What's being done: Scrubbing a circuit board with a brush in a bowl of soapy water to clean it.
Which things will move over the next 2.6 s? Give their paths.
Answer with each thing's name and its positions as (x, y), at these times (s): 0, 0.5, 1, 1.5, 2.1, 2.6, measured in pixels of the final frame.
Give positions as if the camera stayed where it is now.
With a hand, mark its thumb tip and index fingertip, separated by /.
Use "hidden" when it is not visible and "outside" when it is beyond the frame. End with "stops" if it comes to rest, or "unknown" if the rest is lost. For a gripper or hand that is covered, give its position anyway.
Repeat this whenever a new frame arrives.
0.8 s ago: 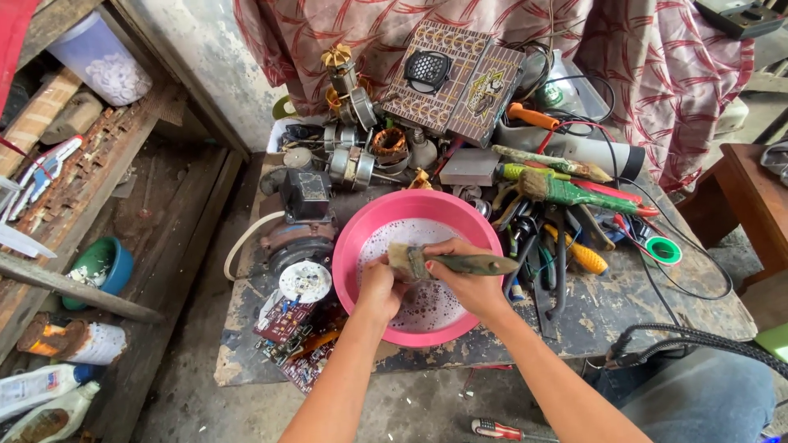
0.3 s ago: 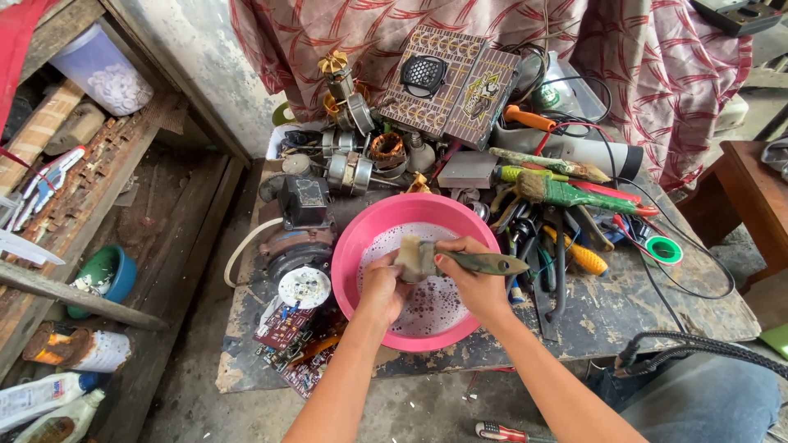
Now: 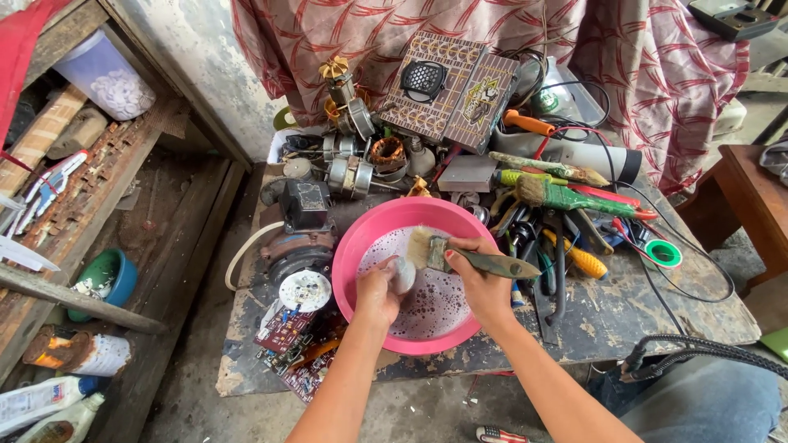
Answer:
paintbrush with dark green handle: (474, 260) (460, 270) (463, 265) (468, 264) (472, 257) (476, 257)
left hand: (389, 264)/(392, 257) (391, 245)/(405, 259) (365, 251)/(392, 260) (363, 250)/(393, 258) (371, 241)/(401, 257) (378, 239)/(409, 256)
right hand: (450, 252)/(448, 243) (433, 270)/(431, 260) (436, 268)/(438, 258) (442, 263)/(445, 251) (445, 254)/(448, 244) (452, 254)/(453, 248)

